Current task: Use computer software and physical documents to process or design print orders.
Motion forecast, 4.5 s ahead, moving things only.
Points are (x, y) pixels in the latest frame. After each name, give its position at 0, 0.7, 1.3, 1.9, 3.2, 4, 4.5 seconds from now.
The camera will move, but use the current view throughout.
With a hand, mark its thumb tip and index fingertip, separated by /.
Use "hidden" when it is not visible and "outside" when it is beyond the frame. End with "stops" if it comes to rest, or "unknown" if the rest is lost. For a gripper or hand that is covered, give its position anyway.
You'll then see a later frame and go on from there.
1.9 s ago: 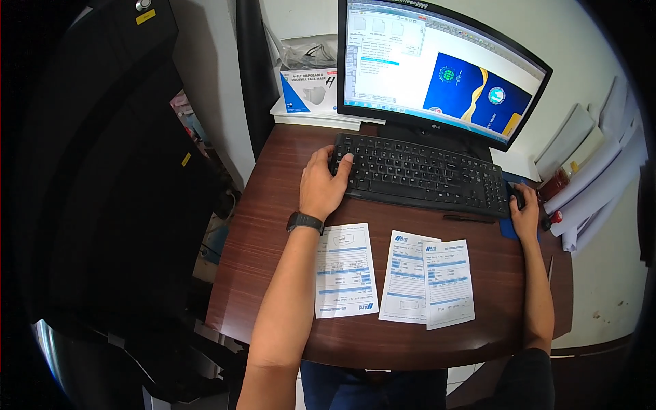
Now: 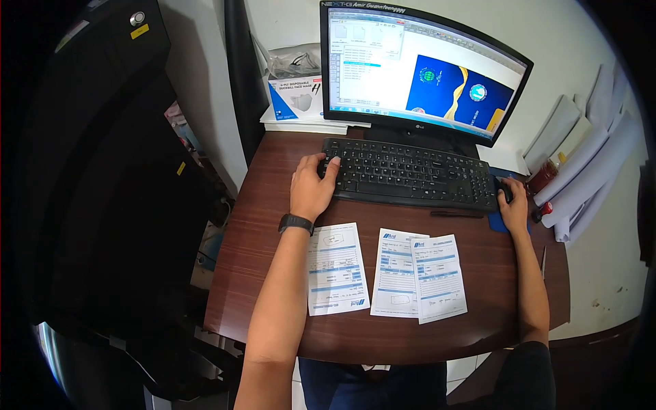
black computer mouse: (506, 192) (500, 189) (490, 186) (494, 191) (494, 191) (503, 189) (518, 194)
left hand: (336, 159)/(323, 156) (334, 160)/(321, 157) (294, 135)/(288, 131) (48, 321)/(40, 298) (311, 156)/(299, 154) (333, 166)/(320, 151) (275, 145)/(263, 143)
right hand: (502, 191)/(505, 179) (500, 191)/(503, 178) (495, 189)/(498, 177) (497, 193)/(500, 181) (497, 192)/(500, 179) (479, 220)/(472, 213) (338, 328)/(321, 274)

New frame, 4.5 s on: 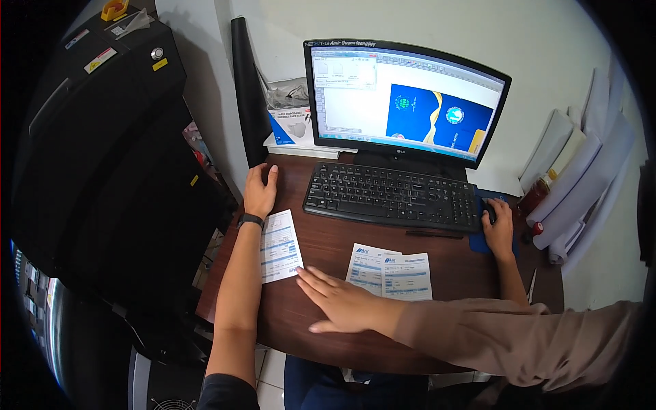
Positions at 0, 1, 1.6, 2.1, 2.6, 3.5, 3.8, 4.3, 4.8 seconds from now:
white and blue printed order form: (407, 284) (407, 284) (407, 284) (407, 284) (407, 284) (407, 284) (407, 284) (407, 284) (421, 275)
left hand: (274, 167)/(265, 164) (239, 163)/(247, 169) (274, 158)/(272, 164) (255, 156)/(250, 159) (254, 172)/(255, 179) (274, 169)/(268, 167) (307, 181)/(295, 171) (333, 206)/(309, 179) (374, 249)/(355, 219)
right hand: (311, 330)/(301, 280) (381, 288)/(352, 273) (489, 212)/(493, 200) (372, 322)/(347, 292) (318, 296)/(292, 267) (474, 208)/(477, 194) (487, 208)/(496, 198) (484, 207)/(492, 199) (430, 286)/(438, 267)

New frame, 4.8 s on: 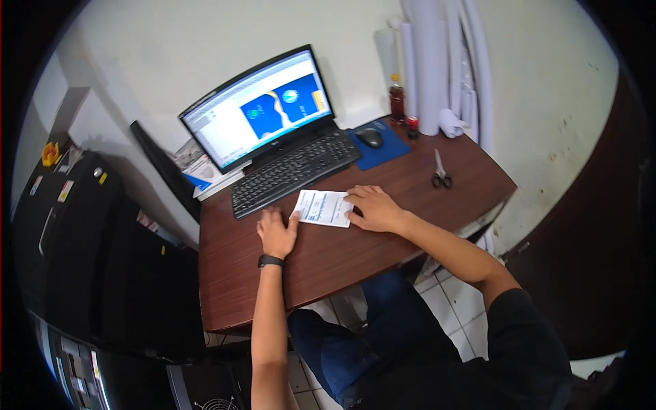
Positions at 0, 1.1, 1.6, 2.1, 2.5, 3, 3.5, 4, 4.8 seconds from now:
white and blue printed order form: (324, 208) (538, 228) (523, 209) (323, 210) (312, 225) (316, 216) (311, 213) stops
left hand: (298, 218)/(275, 207) (504, 194)/(497, 165) (495, 196)/(498, 194) (310, 203)/(300, 203) (270, 194)/(266, 199) (301, 203)/(296, 198) (253, 197)/(243, 193) stops
right hand: (349, 215)/(347, 199) (540, 249)/(548, 247) (530, 249)/(537, 253) (380, 182)/(372, 175) (369, 129)/(374, 117) (366, 140)/(367, 125) (371, 143)/(367, 129) stops

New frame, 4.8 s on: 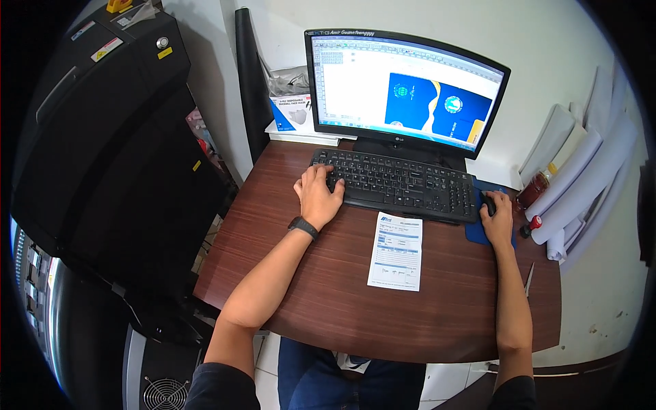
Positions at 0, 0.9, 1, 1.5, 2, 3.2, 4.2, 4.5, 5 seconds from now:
left hand: (340, 182)/(330, 170) (339, 181)/(330, 169) (336, 181)/(328, 169) (312, 185)/(316, 172) (326, 193)/(331, 179) (315, 189)/(322, 172) (317, 185)/(326, 166) (326, 187)/(340, 165) (328, 182)/(340, 163)

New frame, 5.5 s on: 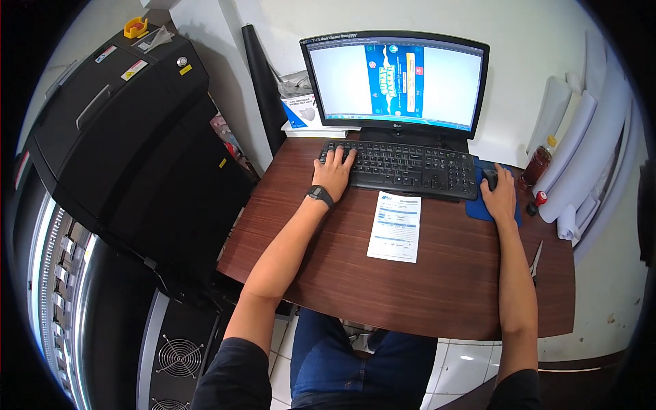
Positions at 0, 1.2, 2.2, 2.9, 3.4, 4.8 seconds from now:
left hand: (340, 172)/(352, 151) (339, 170)/(353, 150) (335, 172)/(347, 150) (322, 171)/(324, 150) (337, 172)/(341, 152) (338, 171)/(342, 153)

